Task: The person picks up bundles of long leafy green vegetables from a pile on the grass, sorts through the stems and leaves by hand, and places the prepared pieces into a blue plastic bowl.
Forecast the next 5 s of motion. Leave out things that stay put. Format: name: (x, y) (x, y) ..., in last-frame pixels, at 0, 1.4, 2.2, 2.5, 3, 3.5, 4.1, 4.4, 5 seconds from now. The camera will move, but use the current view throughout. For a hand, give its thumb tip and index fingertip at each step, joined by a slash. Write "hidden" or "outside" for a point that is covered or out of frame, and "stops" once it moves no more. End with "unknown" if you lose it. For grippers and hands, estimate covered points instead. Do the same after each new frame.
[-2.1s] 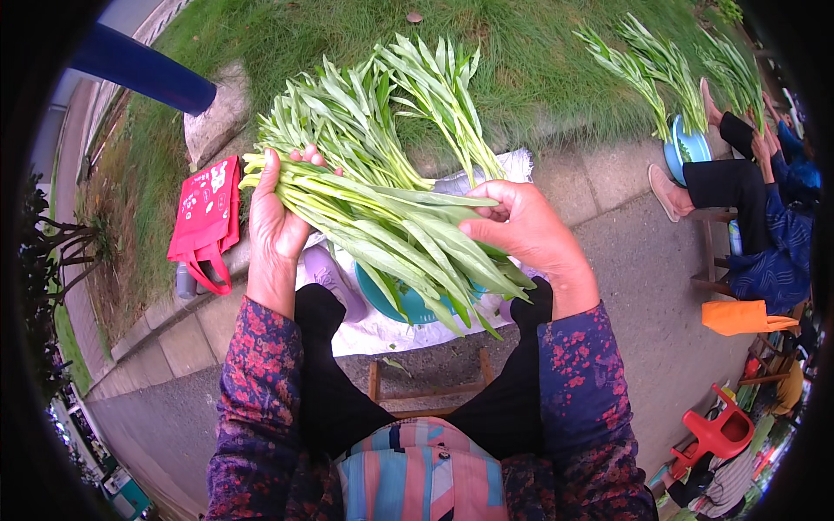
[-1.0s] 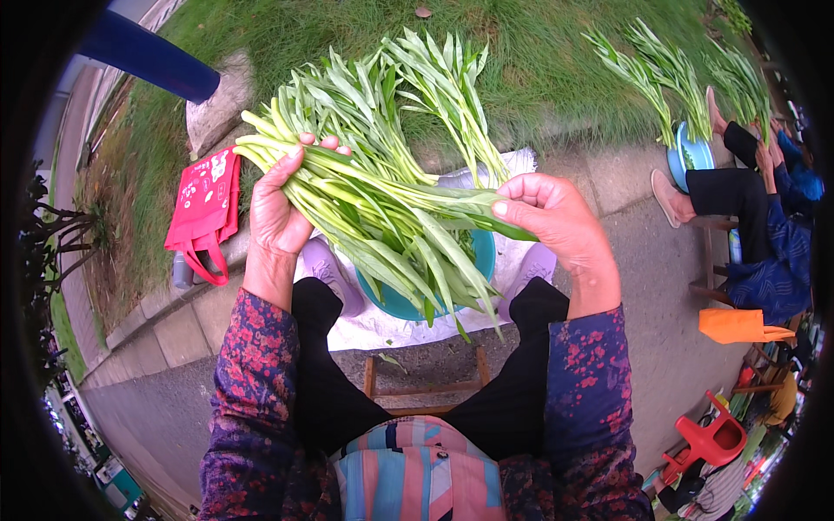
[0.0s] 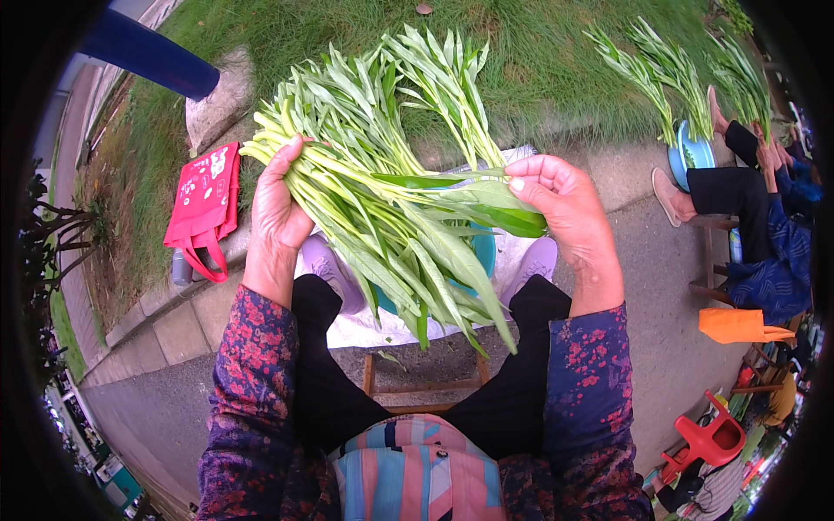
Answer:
bunch of long leafy green stems: (384, 219) (373, 204) (380, 212) (376, 213) (375, 213) (378, 211) (370, 200) stops
left hand: (296, 140)/(310, 138) (312, 134)/(343, 132) (324, 137)/(354, 135) (318, 135)/(353, 136) (317, 135)/(348, 136) (303, 138)/(322, 132) (294, 138)/(309, 131) stops
right hand: (513, 184)/(508, 172) (444, 220)/(443, 215) (457, 213)/(458, 214) (462, 215)/(457, 210) (467, 213)/(458, 210) (443, 223)/(452, 210) (444, 222)/(444, 213) (435, 236)/(440, 230) (427, 233)/(428, 224)

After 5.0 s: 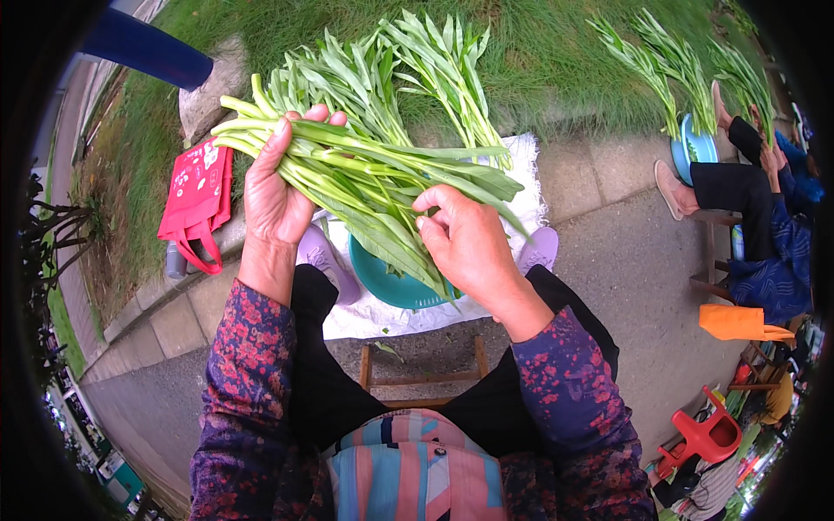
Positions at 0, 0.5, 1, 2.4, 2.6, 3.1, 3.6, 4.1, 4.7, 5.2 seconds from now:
bunch of long leafy green stems: (358, 186) (360, 188) (359, 192) (314, 161) (312, 163) (304, 162) (332, 175) (397, 215) (413, 224) (405, 226)
right hand: (424, 223)/(424, 213) (417, 239)/(418, 217) (419, 231)/(421, 230) (467, 195)/(472, 196) (488, 176)/(488, 184) (469, 242)/(470, 237) (486, 212)/(489, 212) (493, 162)/(495, 158) (469, 179)/(470, 173) (457, 211)/(462, 206)

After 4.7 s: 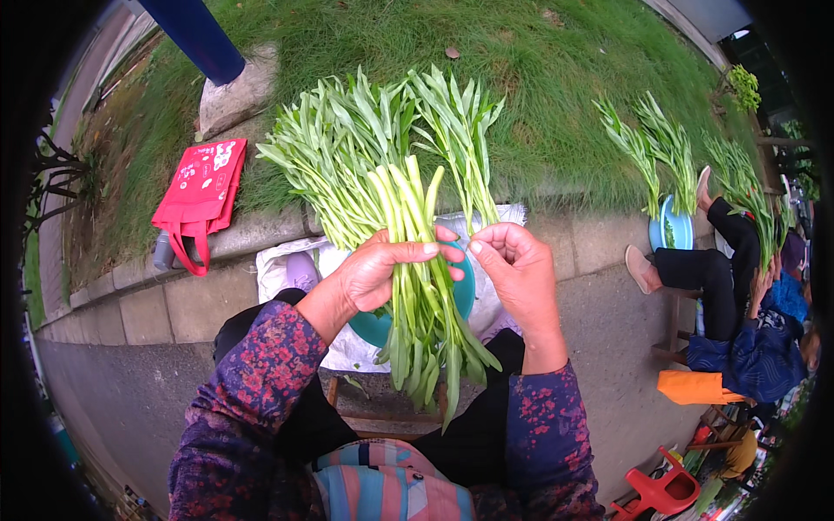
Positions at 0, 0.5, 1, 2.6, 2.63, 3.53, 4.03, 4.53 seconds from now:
bunch of long leafy green stems: (421, 276) (413, 276) (408, 275) (412, 269) (412, 269) (395, 258) (374, 265) (378, 264)
left hand: (435, 245)/(452, 236) (431, 250)/(442, 237) (430, 255)/(435, 236) (441, 271)/(449, 243) (441, 272)/(450, 243) (399, 237)/(410, 213) (343, 231)/(371, 212) (353, 230)/(379, 209)
right hand: (473, 245)/(475, 240) (457, 270)/(461, 266) (461, 263)/(465, 265) (451, 263)/(452, 262) (451, 263)/(453, 262) (470, 250)/(469, 253) (461, 263)/(457, 252) (438, 281)/(437, 274)

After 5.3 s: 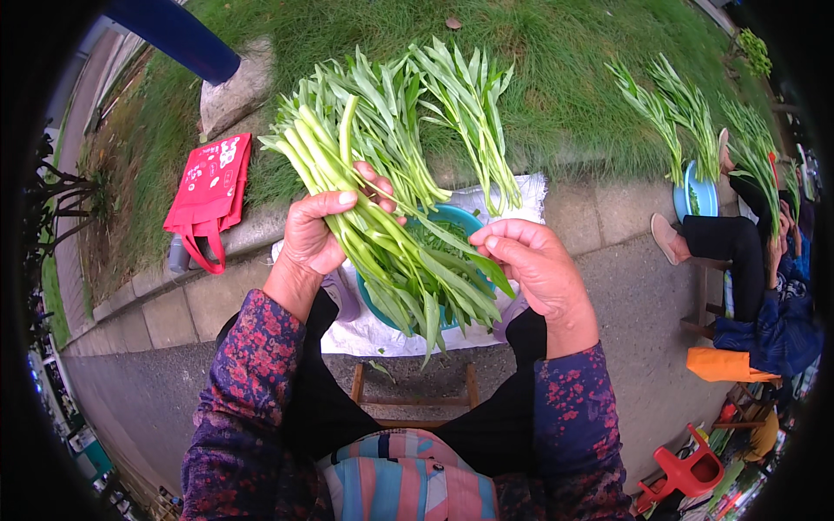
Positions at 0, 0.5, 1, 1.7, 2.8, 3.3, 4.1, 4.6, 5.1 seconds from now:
bunch of long leafy green stems: (382, 234) (385, 238) (378, 234) (367, 225) (406, 239) (450, 277) (452, 271) (454, 269) (424, 245)
left hand: (350, 197)/(369, 170) (367, 204)/(389, 179) (345, 198)/(372, 167) (352, 187)/(371, 162) (421, 217)/(428, 191) (486, 271)/(487, 247) (488, 268)/(493, 247) (481, 270)/(486, 256) (460, 238)/(475, 220)
right hand: (490, 239)/(476, 238) (495, 241)/(497, 241) (499, 243)/(494, 237) (472, 260)/(474, 263) (496, 230)/(495, 224) (471, 221)/(474, 203) (498, 199)/(482, 213) (487, 205)/(473, 216) (532, 192)/(515, 202)

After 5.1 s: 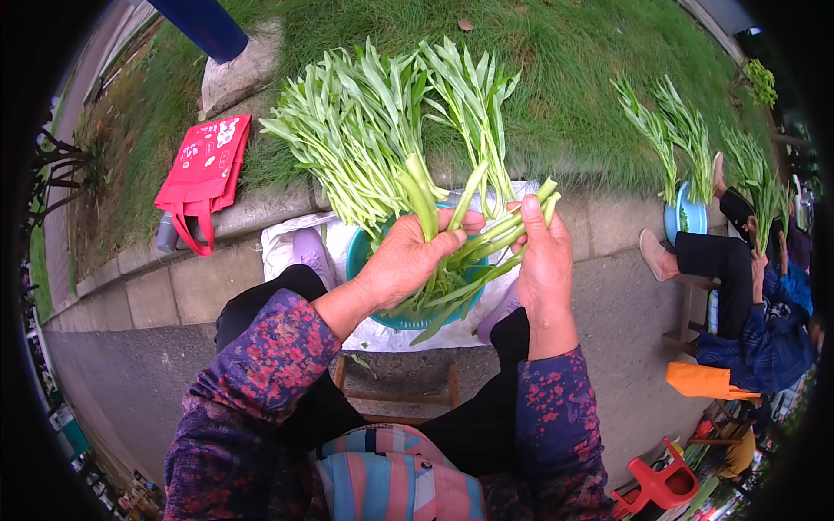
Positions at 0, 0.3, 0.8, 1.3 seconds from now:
bunch of long leafy green stems: (424, 241) (408, 231) (356, 208) (357, 214)
small bunch of leafy green stems: (489, 247) (505, 246) (537, 247) (707, 269)
left hand: (461, 236)/(476, 220) (435, 210)/(452, 200) (390, 192)/(399, 185) (388, 199)/(395, 196)
right hand: (535, 197)/(517, 206) (566, 195)/(544, 205) (601, 204)/(579, 214) (799, 258)/(783, 253)

